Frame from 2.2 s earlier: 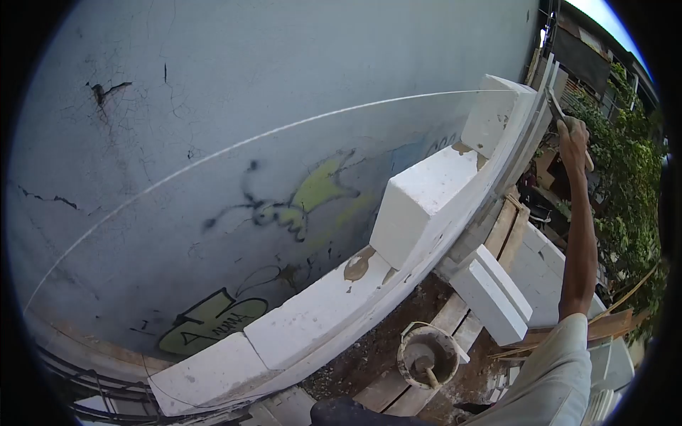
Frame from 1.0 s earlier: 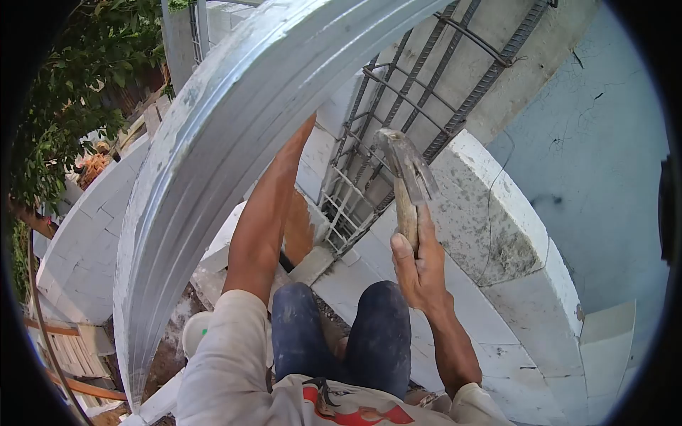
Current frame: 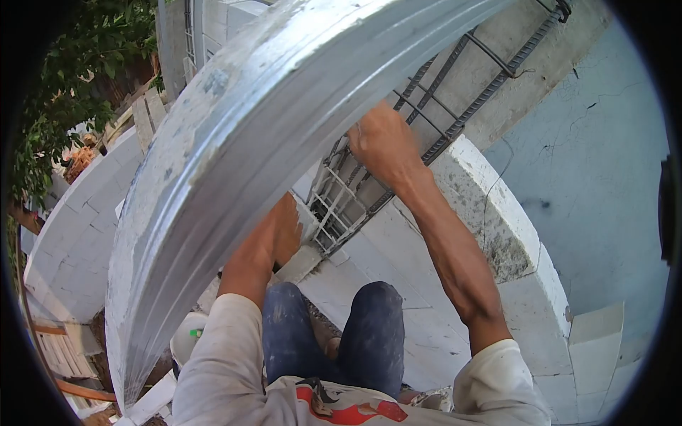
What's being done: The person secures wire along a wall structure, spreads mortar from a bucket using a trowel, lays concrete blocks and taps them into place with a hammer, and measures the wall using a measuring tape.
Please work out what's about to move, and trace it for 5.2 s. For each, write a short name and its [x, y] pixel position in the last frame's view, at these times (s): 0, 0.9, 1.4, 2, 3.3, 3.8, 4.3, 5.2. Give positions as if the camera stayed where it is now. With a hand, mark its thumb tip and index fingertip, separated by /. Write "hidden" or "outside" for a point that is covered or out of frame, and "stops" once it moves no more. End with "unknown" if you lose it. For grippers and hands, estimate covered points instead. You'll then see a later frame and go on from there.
claw hammer with wooden handle: hidden hidden hidden hidden [321, 98] [495, 286] [552, 278] [560, 329]
left hand: [308, 81]/[310, 77] [309, 85]/[313, 81] [294, 85]/[299, 78] [309, 61]/[325, 41] [316, 73]/[328, 44] [289, 62]/[328, 44] [335, 72]/[357, 61] [226, 318]/[226, 320]
right hand: [352, 119]/[353, 111] [346, 127]/[334, 78] [352, 134]/[330, 89] [346, 134]/[327, 90] [344, 147]/[325, 105] [505, 309]/[531, 278] [556, 306]/[566, 278] [360, 325]/[354, 316]

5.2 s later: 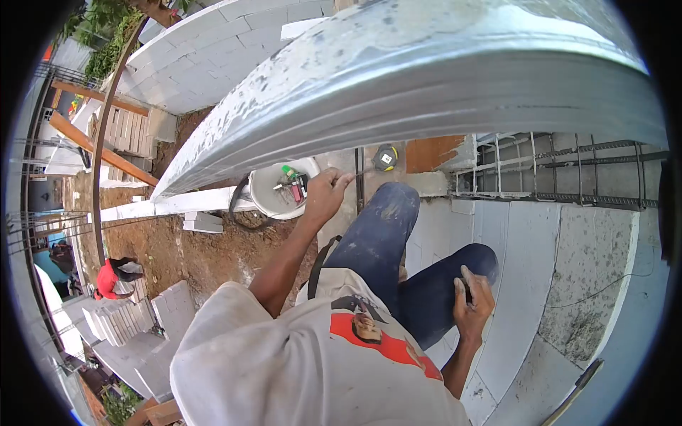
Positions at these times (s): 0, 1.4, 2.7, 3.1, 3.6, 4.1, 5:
thin tie wire: [591, 295] [591, 295] [591, 295] [591, 295] [591, 295] [591, 295] [607, 327]
left hand: [346, 177]/[343, 178] [276, 190]/[277, 185] [592, 81]/[589, 69] unknown
right hand: [462, 281]/[466, 270] [472, 272]/[478, 264] [656, 226]/[649, 222] [652, 201]/[648, 200] [644, 187]/[640, 185] [641, 190]/[639, 189] [638, 222]/[636, 219]

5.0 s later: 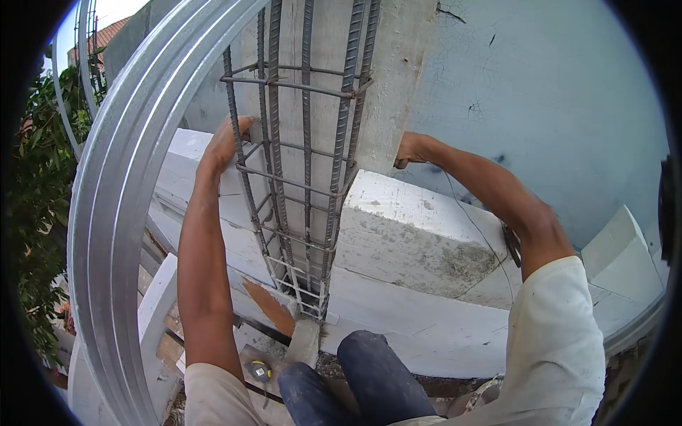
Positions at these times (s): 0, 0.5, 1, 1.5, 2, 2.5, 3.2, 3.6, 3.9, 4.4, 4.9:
thin tie wire: [469, 218] [498, 237] [396, 168] [383, 225] [381, 248] [380, 256] [383, 252] stops
small metal nail: hidden hidden hidden hidden [353, 269] [389, 271] [382, 275] [381, 274] [389, 271] [388, 278] [391, 278]
left hand: [252, 118]/[253, 130] [255, 118]/[252, 132] [251, 117]/[251, 128] [207, 129]/[216, 127] [345, 280]/[347, 267] [360, 282]/[368, 273] [356, 282]/[373, 276] [350, 281]/[369, 276] [363, 285]/[374, 278] [367, 284]/[372, 279] [380, 297]/[396, 275]
right hand: [378, 154]/[375, 156] [414, 171]/[397, 169] [409, 178]/[406, 181] [385, 287]/[389, 275] [386, 297]/[388, 290] [392, 321]/[393, 312] [397, 270]/[407, 268] [395, 264]/[400, 266] [379, 298]/[380, 296] [383, 312]/[385, 306] [403, 319]/[400, 306]

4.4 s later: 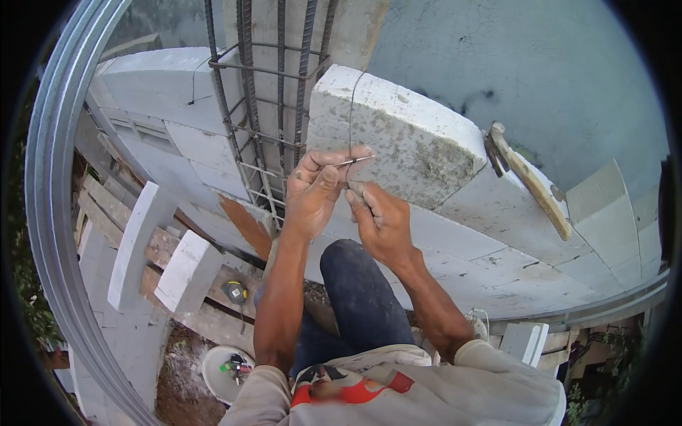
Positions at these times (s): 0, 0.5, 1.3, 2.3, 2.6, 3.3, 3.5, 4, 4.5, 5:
claw hammer with wooden handle: [526, 177] [526, 177] [526, 177] [530, 158] [469, 184] [421, 202] [415, 200] [461, 207] [442, 207] [443, 202]
thin tie wire: [351, 128] [349, 122] [361, 141] [374, 137] [373, 135] [374, 130] [374, 129] [382, 135] [374, 132] [372, 136]
small metal nail: [356, 161] [359, 160] [374, 163] [378, 166] [375, 165] [378, 159] [379, 156] [383, 149] [380, 167] [376, 166]
left hand: [332, 164]/[338, 161] [346, 180]/[363, 154] [367, 169]/[374, 154] [362, 167]/[376, 160] [360, 165]/[372, 156] [369, 165]/[371, 155] [367, 169]/[370, 156] [343, 109]/[382, 86] [369, 168]/[378, 157] [365, 166]/[372, 162]
right hand: [351, 202]/[353, 196] [372, 209]/[368, 191] [420, 208]/[424, 192] [533, 185]/[537, 178] [476, 223]/[459, 217] [438, 235]/[452, 213] [432, 232]/[449, 214] [466, 238]/[451, 236] [447, 233]/[439, 234] [445, 235]/[436, 231]

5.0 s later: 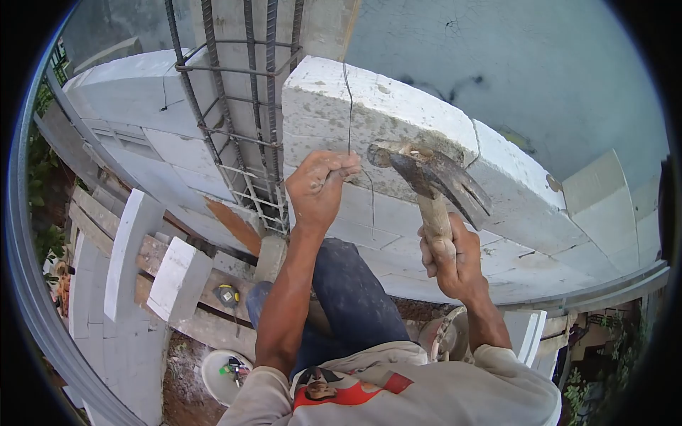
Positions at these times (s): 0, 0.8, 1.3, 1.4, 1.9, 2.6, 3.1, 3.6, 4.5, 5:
claw hammer with wooden handle: [432, 202] [411, 223] [398, 202] [408, 203] [394, 203] [436, 208] [426, 195] [391, 217] [387, 199] [381, 241]
thin tie wire: [350, 133] [353, 120] [352, 122] [352, 120] [352, 124] [354, 137] stops
left hand: [344, 165]/[352, 160] [345, 162]/[350, 151] [345, 159]/[354, 152] [341, 168]/[351, 158] [347, 159]/[346, 157] [322, 159]/[346, 139] [367, 67]/[341, 54] [361, 68]/[345, 57] [357, 63]/[342, 65] [359, 62]/[345, 62]
right hand: [434, 240]/[424, 233] [412, 255]/[429, 226] [419, 241]/[435, 219] [422, 249]/[436, 228] [414, 240]/[426, 216] [432, 248]/[443, 238] [433, 225]/[419, 237] [401, 251]/[417, 220] [401, 233]/[426, 220] [392, 271]/[415, 240]

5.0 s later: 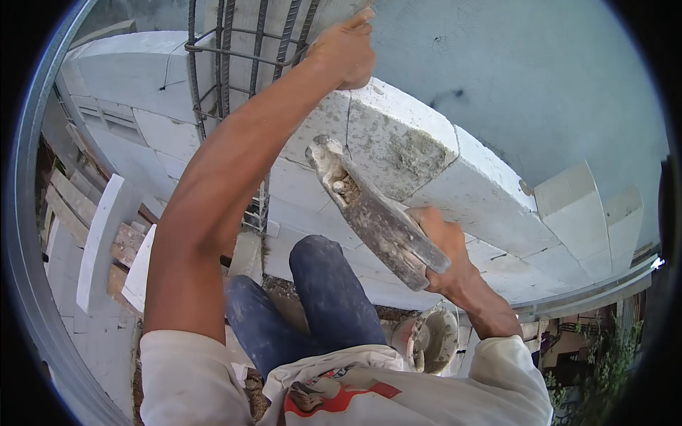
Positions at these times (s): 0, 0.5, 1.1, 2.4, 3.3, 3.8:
claw hammer with wooden handle: [378, 216] [546, 224] [619, 237] hidden hidden hidden
left hand: [359, 64]/[345, 64] [361, 62]/[347, 61] [378, 61]/[380, 51] [204, 321]/[201, 331] [270, 307]/[256, 315] [334, 380]/[323, 340]
right hand: [385, 248]/[405, 221] [533, 255]/[518, 236] [613, 253]/[615, 255] [330, 296]/[336, 260] [391, 302]/[392, 269] [433, 382]/[423, 371]

